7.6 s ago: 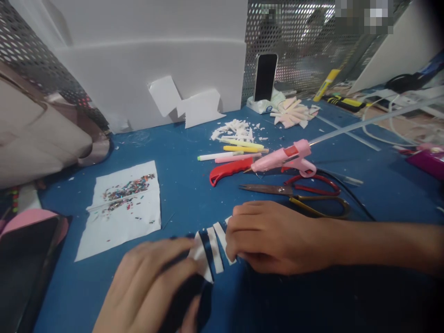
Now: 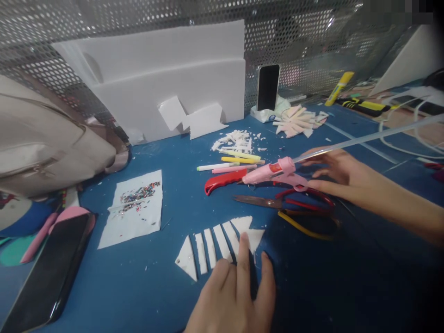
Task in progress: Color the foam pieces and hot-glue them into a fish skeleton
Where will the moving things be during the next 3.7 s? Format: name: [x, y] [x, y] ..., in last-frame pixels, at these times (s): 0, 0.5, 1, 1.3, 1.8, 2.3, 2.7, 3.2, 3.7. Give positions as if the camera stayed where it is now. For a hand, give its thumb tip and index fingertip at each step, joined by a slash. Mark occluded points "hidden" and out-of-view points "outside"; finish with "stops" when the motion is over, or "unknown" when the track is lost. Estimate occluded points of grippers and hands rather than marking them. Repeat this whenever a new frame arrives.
pink hot glue gun: [273, 172] [271, 173] [251, 182] [212, 217] [212, 218] [210, 220] stops
left hand: [253, 289]/[263, 258] [299, 328]/[265, 259] outside/[265, 259] outside/[265, 260] outside/[265, 260] outside/[266, 258] [304, 332]/[265, 258] [303, 331]/[264, 257] [300, 328]/[264, 258]
right hand: [305, 182]/[302, 161] [276, 186]/[273, 182] [265, 202]/[265, 199] [234, 232]/[232, 223] [230, 230]/[227, 227] unknown

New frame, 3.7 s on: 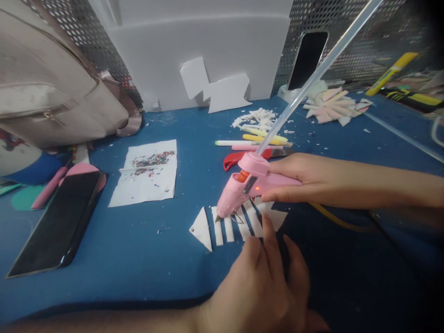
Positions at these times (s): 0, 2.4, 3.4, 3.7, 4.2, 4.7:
pink hot glue gun: [246, 182] [247, 181] [255, 177] [256, 177] [255, 174] [253, 168]
left hand: [325, 313]/[289, 239] [326, 316]/[290, 239] [325, 317]/[289, 240] [329, 318]/[291, 241] [325, 316]/[289, 241] [312, 317]/[289, 240]
right hand: [267, 202]/[231, 176] [269, 201]/[240, 185] [274, 195]/[245, 186] [274, 199]/[256, 206] [269, 193]/[244, 190] [274, 182]/[259, 183]

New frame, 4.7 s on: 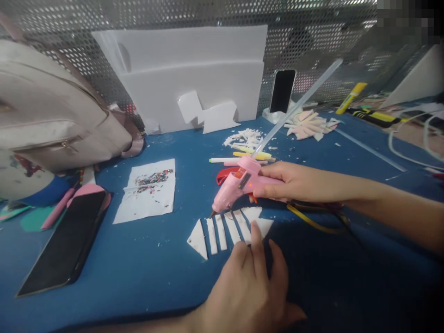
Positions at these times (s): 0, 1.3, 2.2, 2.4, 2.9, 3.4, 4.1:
pink hot glue gun: [238, 183] [253, 197] [268, 184] [281, 179] [286, 172] [295, 170] [295, 171]
triangular foam fish head: [198, 239] [198, 239] [198, 239] [198, 239] [198, 239] [198, 242] [197, 248]
left hand: [299, 317]/[274, 244] [314, 146]/[316, 146] [256, 132]/[260, 134] [212, 204]/[211, 179] [204, 255]/[201, 198] [198, 240]/[198, 199] [195, 238]/[200, 199]
right hand: [252, 194]/[245, 195] [274, 215]/[262, 210] [285, 202]/[289, 210] [289, 196]/[308, 209] [288, 182]/[310, 206] [296, 179]/[314, 207] [295, 181]/[315, 206]

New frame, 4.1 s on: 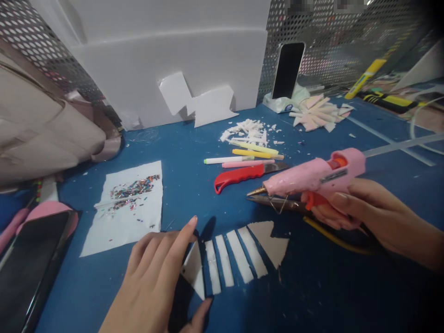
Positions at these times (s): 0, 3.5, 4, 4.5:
pink hot glue gun: [319, 178] hidden hidden [280, 234]

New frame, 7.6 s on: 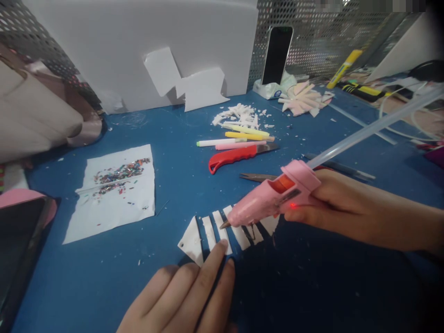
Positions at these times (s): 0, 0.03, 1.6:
right hand: [292, 208]/[304, 221] [291, 210]/[300, 222] [278, 215]/[261, 213]

